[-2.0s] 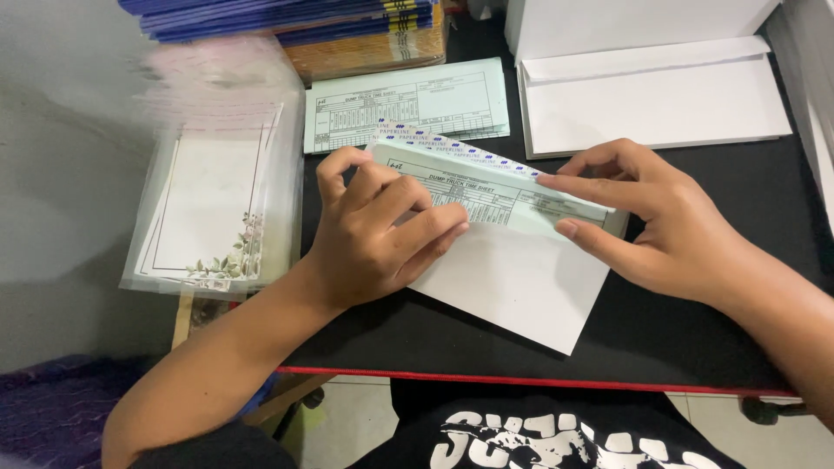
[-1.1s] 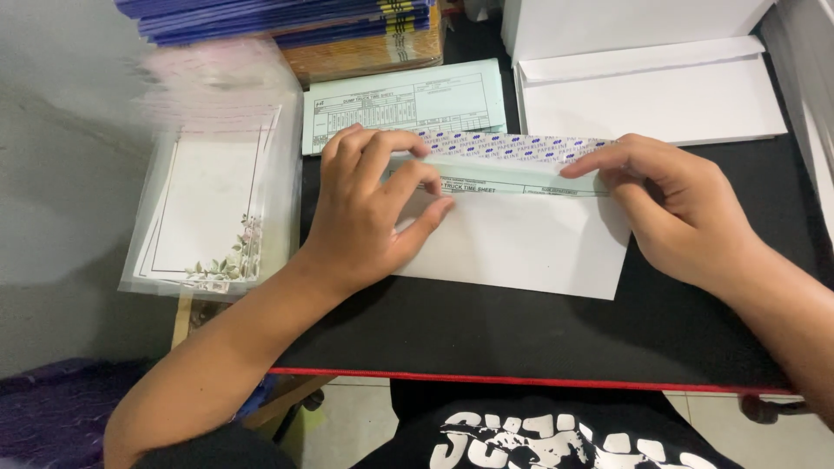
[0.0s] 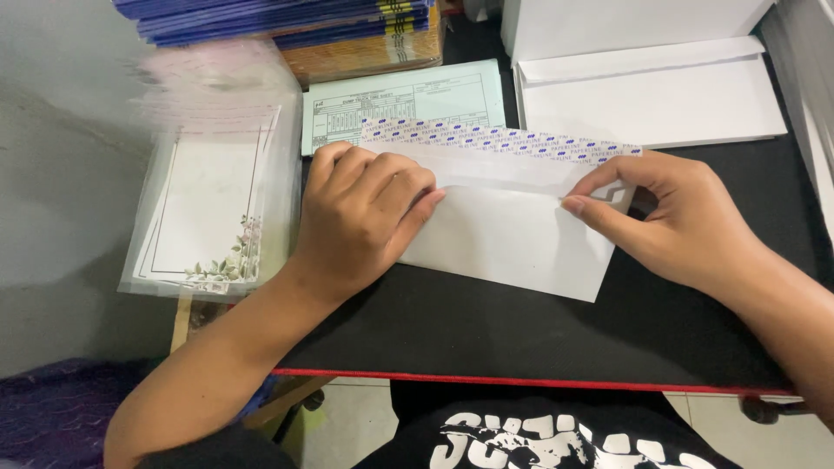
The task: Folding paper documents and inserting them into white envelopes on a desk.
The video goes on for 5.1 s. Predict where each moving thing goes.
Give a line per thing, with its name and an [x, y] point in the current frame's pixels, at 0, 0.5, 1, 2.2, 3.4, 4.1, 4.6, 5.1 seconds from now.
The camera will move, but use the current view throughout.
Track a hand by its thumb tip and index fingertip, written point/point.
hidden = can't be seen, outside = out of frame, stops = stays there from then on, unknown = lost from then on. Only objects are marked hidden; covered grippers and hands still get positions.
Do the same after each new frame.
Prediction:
white envelope: [493, 215] [525, 179] [523, 198] [516, 205] [552, 213] [526, 125] [690, 88] [674, 83]
left hand: [440, 184]/[423, 190] [438, 189]/[374, 105] [409, 167]/[384, 191] [409, 165]/[399, 114] [504, 316]/[502, 191] [471, 197]/[476, 96] [614, 145]/[634, 59] [718, 165]/[765, 100]
right hand: [571, 208]/[571, 204] [622, 167]/[629, 168] [626, 164]/[609, 115] [611, 161]/[591, 173] [636, 154]/[625, 106] [571, 315]/[561, 299] [550, 305]/[553, 294] [550, 305]/[566, 299]

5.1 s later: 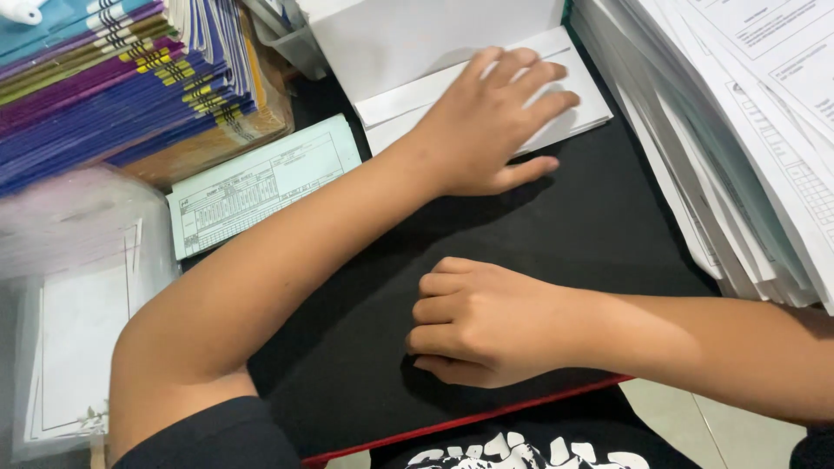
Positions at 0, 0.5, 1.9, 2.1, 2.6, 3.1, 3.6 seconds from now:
white envelope: [485, 107] [483, 112] [475, 119] [479, 118] [471, 121] stops
left hand: [556, 165]/[570, 101] [575, 133]/[604, 100] [374, 171]/[445, 126] [372, 173]/[449, 125] [406, 203]/[430, 132] [390, 281]/[358, 204] [294, 251]/[272, 222]
right hand: [414, 362]/[431, 349] [425, 357]/[458, 344] [469, 184]/[508, 82] [471, 168]/[520, 74] [462, 186]/[486, 85] [405, 294]/[403, 258] [404, 339]/[410, 327]

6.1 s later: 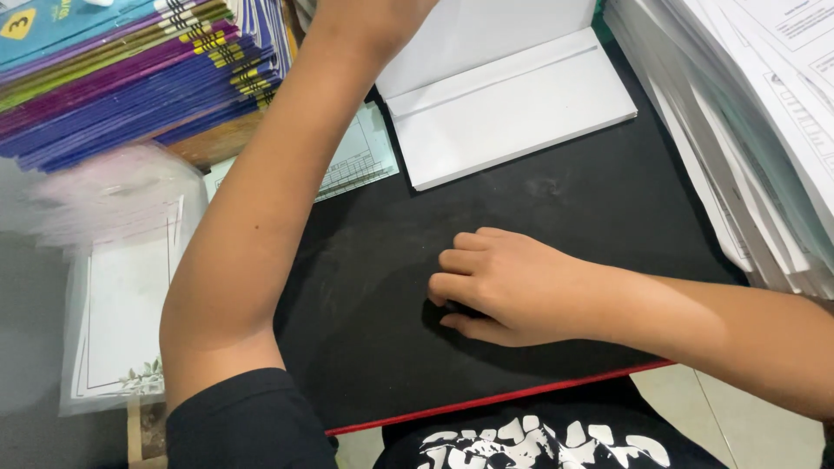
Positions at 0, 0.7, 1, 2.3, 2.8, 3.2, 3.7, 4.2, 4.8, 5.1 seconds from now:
white envelope: hidden hidden hidden [452, 310] [451, 308] [445, 297] stops
folded green form: [341, 159] [341, 159] [341, 159] [341, 159] [341, 159] [341, 159] [341, 159] [283, 172] [280, 186] [323, 236]
right hand: [445, 320]/[452, 302] [447, 321]/[446, 302] [441, 303]/[419, 261] [453, 277]/[448, 246] [457, 266]/[451, 242] [451, 252]/[442, 238] [442, 305]/[442, 252] [440, 314]/[434, 263] [443, 308]/[433, 262] [444, 308]/[431, 260]

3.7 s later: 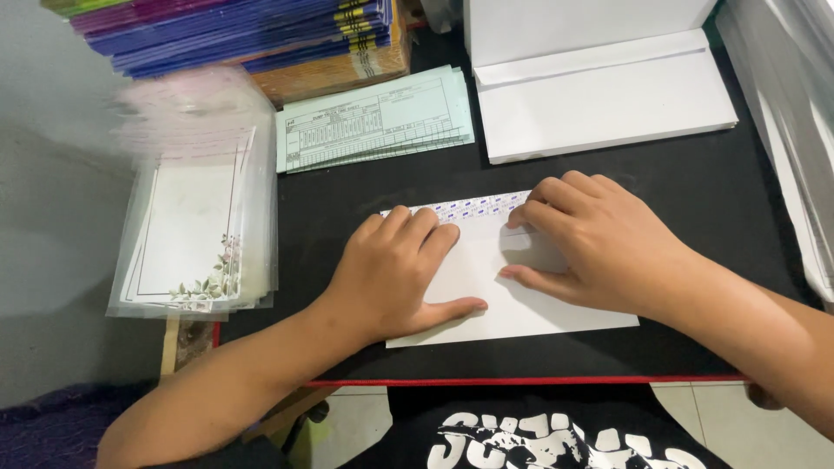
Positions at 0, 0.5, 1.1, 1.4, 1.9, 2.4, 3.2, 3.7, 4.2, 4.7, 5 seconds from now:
white envelope: [508, 267] [505, 268] [506, 268] [507, 268] [503, 267] [505, 269] [508, 269] [487, 280] [496, 299] stops
folded green form: [373, 119] [371, 117] [373, 128] [426, 178] [467, 168] [617, 106] [581, 132] [638, 99] [513, 162] [513, 203] [510, 204]
left hand: [489, 310]/[446, 238] [354, 166]/[358, 159] [318, 145]/[347, 143] [393, 169]/[406, 174] [395, 184]/[406, 175] [487, 326]/[459, 233] [491, 346]/[450, 256] [480, 299]/[454, 249] [475, 303]/[445, 265] [471, 298]/[439, 261] [471, 292]/[437, 254]
right hand: [504, 279]/[512, 227] [502, 287]/[502, 236] [505, 281]/[502, 235] [507, 281]/[501, 233] [516, 243]/[553, 137] [621, 130]/[624, 109] [602, 145]/[595, 108] [660, 106]/[697, 52] [564, 180]/[547, 115] [556, 200]/[525, 141] [558, 202]/[526, 143]

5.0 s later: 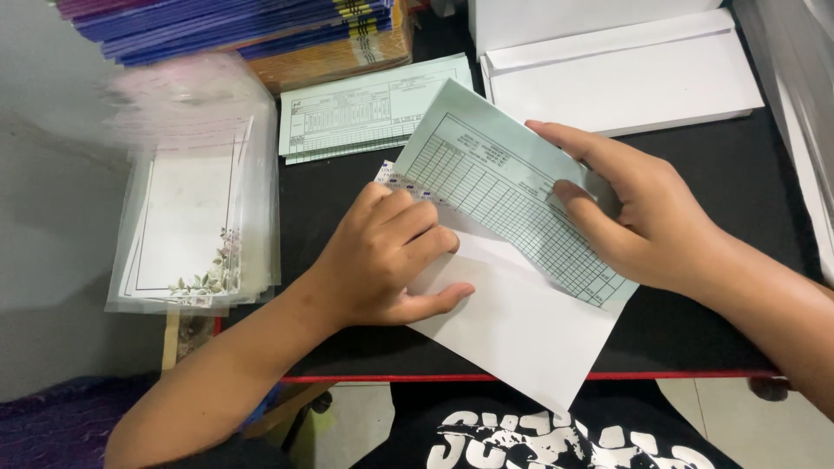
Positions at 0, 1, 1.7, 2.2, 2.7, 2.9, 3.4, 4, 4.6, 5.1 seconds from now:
white envelope: [498, 294] [477, 260] [477, 268] [475, 256] [479, 257] [475, 248] [487, 245] [487, 246] [491, 251] [499, 167]
folded green form: [516, 194] [481, 212] [492, 238] [495, 222] hidden hidden hidden hidden hidden hidden
left hand: [476, 286]/[440, 247] [455, 230]/[431, 231] [454, 233]/[431, 234] [439, 220]/[420, 226] [439, 219]/[424, 224] [444, 223]/[428, 225] [443, 225]/[431, 221] [442, 223]/[430, 222] [446, 230]/[432, 219] [398, 179]/[388, 138]
right hand: [566, 192]/[533, 130] [547, 209]/[517, 185] [539, 250]/[507, 234] [542, 220]/[526, 219] [539, 259]/[530, 245] [545, 244]/[534, 239] [550, 217]/[541, 215] [555, 215]/[542, 215] [555, 215]/[541, 212] [611, 155]/[599, 154]

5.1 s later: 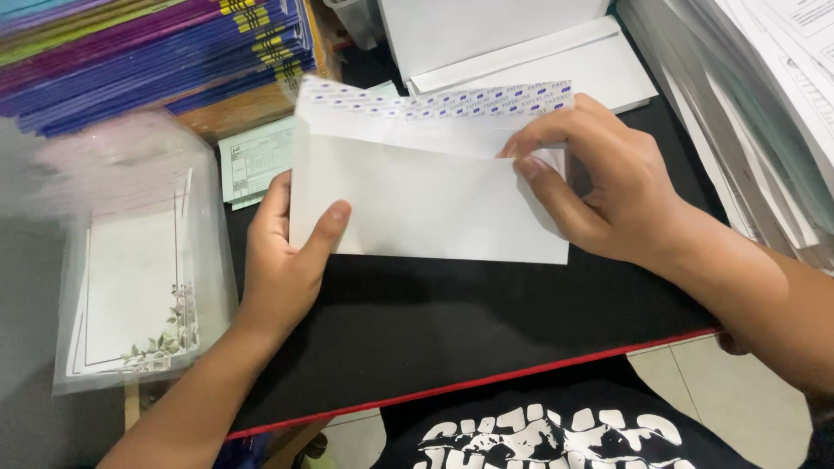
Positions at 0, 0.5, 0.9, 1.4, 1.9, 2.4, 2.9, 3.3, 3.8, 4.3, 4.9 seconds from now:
white envelope: [430, 182] [430, 158] [433, 173] [441, 199] [443, 205] [456, 209] [462, 216] [468, 191] [538, 71] [544, 76] [535, 78]
left hand: [342, 207]/[328, 169] [320, 199]/[333, 174] [315, 198]/[301, 163] [304, 200]/[322, 193] [334, 202]/[353, 193] [361, 219]/[369, 194] [438, 299]/[400, 185] [419, 266]/[422, 153] [505, 142]/[487, 52] [575, 149]/[592, 54] [622, 122]/[660, 74]
right hand: [528, 157]/[518, 157] [534, 122]/[562, 25] [527, 135]/[513, 88] [562, 128]/[530, 136] [475, 280]/[460, 152] [488, 272]/[456, 157] [497, 271]/[473, 170] [505, 248]/[495, 145] [479, 262]/[482, 223] [479, 276]/[497, 258] [481, 287]/[508, 272]

